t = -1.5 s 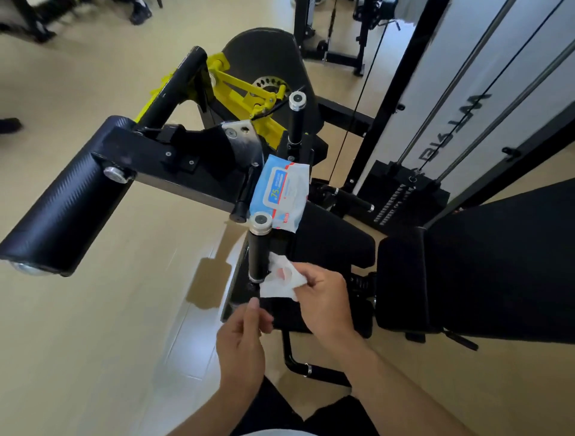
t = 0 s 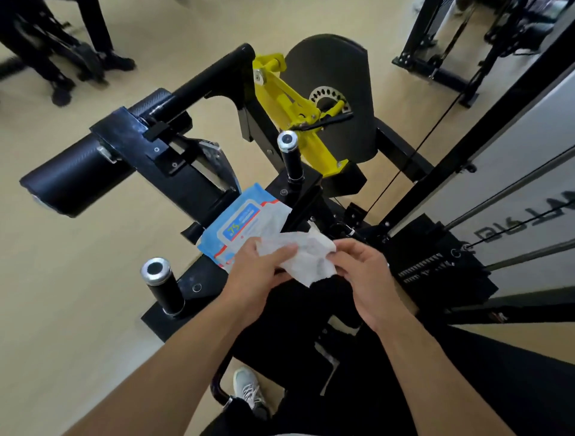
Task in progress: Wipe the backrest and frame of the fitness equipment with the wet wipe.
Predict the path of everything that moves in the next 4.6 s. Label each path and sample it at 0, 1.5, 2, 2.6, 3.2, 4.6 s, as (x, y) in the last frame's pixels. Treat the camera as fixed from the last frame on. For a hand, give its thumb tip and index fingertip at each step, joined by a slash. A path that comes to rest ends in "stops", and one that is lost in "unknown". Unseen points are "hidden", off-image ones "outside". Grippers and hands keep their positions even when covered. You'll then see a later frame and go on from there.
white wet wipe: (304, 254) (294, 143) (289, 170) (289, 158) (289, 154) (286, 147)
left hand: (294, 242)/(286, 238) (282, 163)/(282, 135) (276, 171)/(278, 139) (258, 177)/(272, 139) (263, 180)/(276, 138) (257, 188)/(273, 136)
right hand: (327, 257)/(322, 251) (294, 167)/(289, 162) (291, 173)/(290, 149) (288, 162)/(289, 136) (279, 155)/(284, 131) (288, 155)/(287, 136)

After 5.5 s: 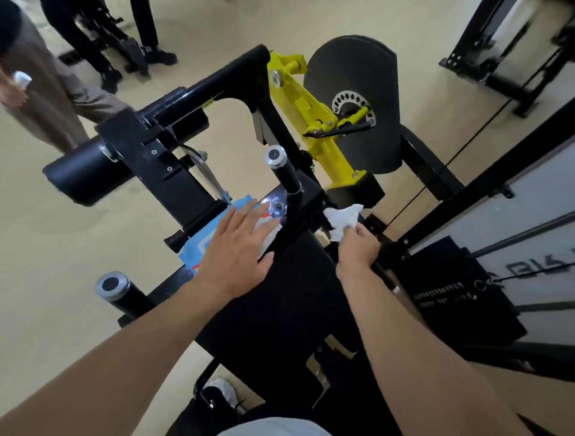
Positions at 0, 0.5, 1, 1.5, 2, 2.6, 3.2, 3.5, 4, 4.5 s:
white wet wipe: (342, 219) (317, 212) (319, 210) (318, 211) (313, 213) (295, 232) (254, 273) (261, 269) (250, 284) (252, 278)
left hand: (270, 251)/(273, 223) (262, 254)/(272, 217) (253, 255)/(271, 220) (254, 256)/(269, 221) (251, 253)/(269, 224) (259, 250)/(270, 224) (204, 333)/(222, 308) (167, 364)/(175, 328) (124, 364)/(146, 334) (127, 373)/(145, 334)
right hand: (348, 231)/(343, 223) (300, 222)/(315, 213) (305, 221)/(319, 211) (318, 217)/(313, 215) (309, 220)/(320, 208) (288, 237)/(300, 229) (242, 283)/(253, 265) (251, 289)/(263, 266) (236, 305)/(241, 280) (241, 300)/(250, 273)

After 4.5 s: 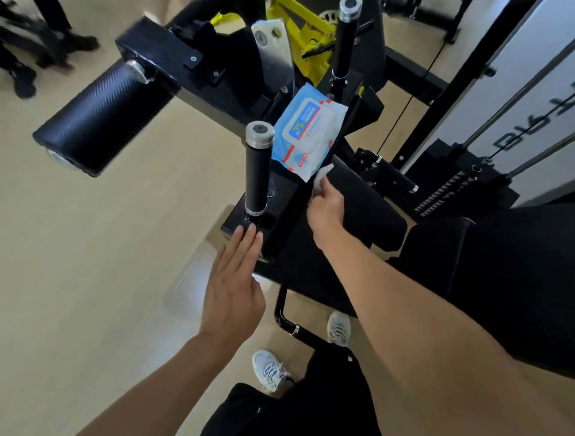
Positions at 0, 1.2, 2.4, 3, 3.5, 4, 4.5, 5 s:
white wet wipe: (322, 175) (250, 255) (225, 220) (240, 198) (239, 203) (237, 190) (239, 194) (215, 244)
left hand: (244, 279)/(256, 232) (207, 279)/(205, 250) (205, 194)/(214, 173) (199, 199)/(219, 182) (199, 204)/(217, 191) (201, 209)/(220, 193) (191, 210)/(207, 193) (178, 192)/(191, 175)
right hand: (317, 198)/(316, 174) (262, 262)/(237, 248) (221, 229)/(236, 213) (224, 219)/(241, 195) (227, 222)/(245, 193) (227, 202)/(249, 178) (230, 201)/(250, 183) (210, 244)/(227, 242)

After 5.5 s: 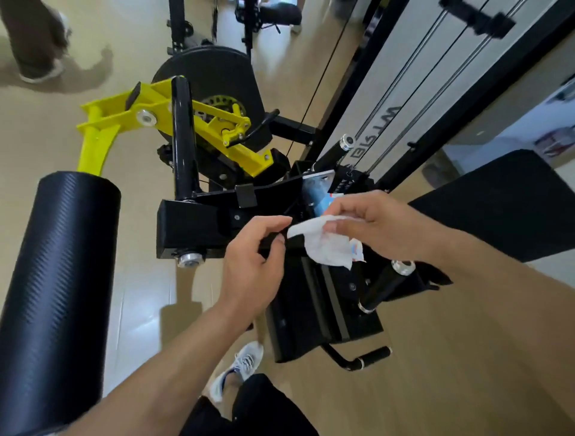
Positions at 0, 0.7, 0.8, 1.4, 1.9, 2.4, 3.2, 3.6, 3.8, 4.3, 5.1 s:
white wet wipe: (326, 240) (267, 149) (267, 170) (284, 205) (283, 209) (284, 209) (280, 207) (283, 209) (285, 192) (288, 203) (284, 208)
left hand: (277, 237)/(289, 221) (264, 155)/(270, 148) (266, 159)/(272, 151) (255, 184)/(260, 177) (256, 189)/(260, 184) (251, 188)/(257, 184) (250, 189)/(256, 182) (252, 187)/(256, 178) (253, 189)/(256, 180) (250, 190)/(253, 185) (250, 188)/(252, 178)
right hand: (324, 225)/(323, 234) (274, 143)/(265, 148) (274, 163)/(265, 168) (300, 209)/(299, 215) (297, 214)/(301, 220) (299, 217)/(301, 219) (299, 216)/(309, 214) (297, 213)/(304, 214) (287, 189)/(290, 194) (290, 211)/(293, 209) (302, 209)/(307, 214)

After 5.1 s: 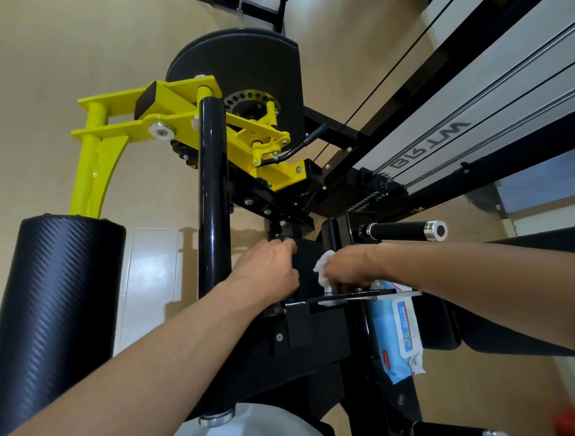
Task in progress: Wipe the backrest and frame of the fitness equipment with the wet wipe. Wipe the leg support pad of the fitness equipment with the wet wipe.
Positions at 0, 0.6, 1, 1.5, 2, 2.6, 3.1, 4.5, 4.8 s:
white wet wipe: (323, 269) (375, 259) outside outside (299, 395) (296, 374) (282, 370) (282, 367) (295, 404)
left hand: (292, 264)/(293, 243) (376, 258)/(355, 208) outside/(351, 424) outside (269, 415)/(291, 388) (266, 420)/(284, 389) (266, 411)/(281, 378) (255, 393)/(270, 359) (256, 391)/(270, 358)
right hand: (347, 279)/(351, 282) (377, 218)/(362, 237) (373, 435)/(332, 420) outside (286, 409)/(286, 399) (288, 389)/(298, 363) (283, 374)/(281, 347) (284, 381)/(284, 353) (290, 419)/(294, 390)

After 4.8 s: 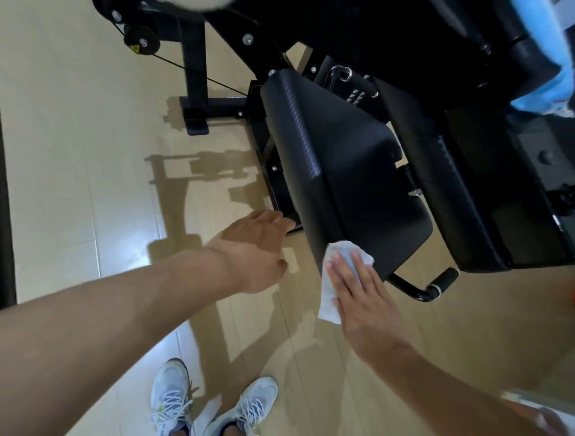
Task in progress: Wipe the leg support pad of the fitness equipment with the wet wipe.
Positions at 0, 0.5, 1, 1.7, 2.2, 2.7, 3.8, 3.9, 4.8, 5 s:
white wet wipe: (341, 277) (322, 210) (295, 139) (299, 161) (277, 107) (274, 98) (293, 149) (292, 145) (280, 106) (275, 131)
left hand: (286, 253)/(296, 212) (294, 240)/(298, 190) (274, 203)/(282, 157) (257, 178)/(260, 143) (245, 180)/(254, 140) (241, 179)/(243, 118) (256, 201)/(258, 161) (254, 202)/(256, 161) (242, 202)/(248, 156) (249, 215)/(255, 171)
right hand: (339, 296)/(336, 260) (314, 230)/(323, 191) (290, 156)/(293, 117) (295, 186)/(297, 151) (272, 129)/(265, 104) (266, 125)/(262, 98) (288, 174)/(289, 132) (286, 167)/(285, 125) (274, 141)/(265, 109) (274, 161)/(270, 138)

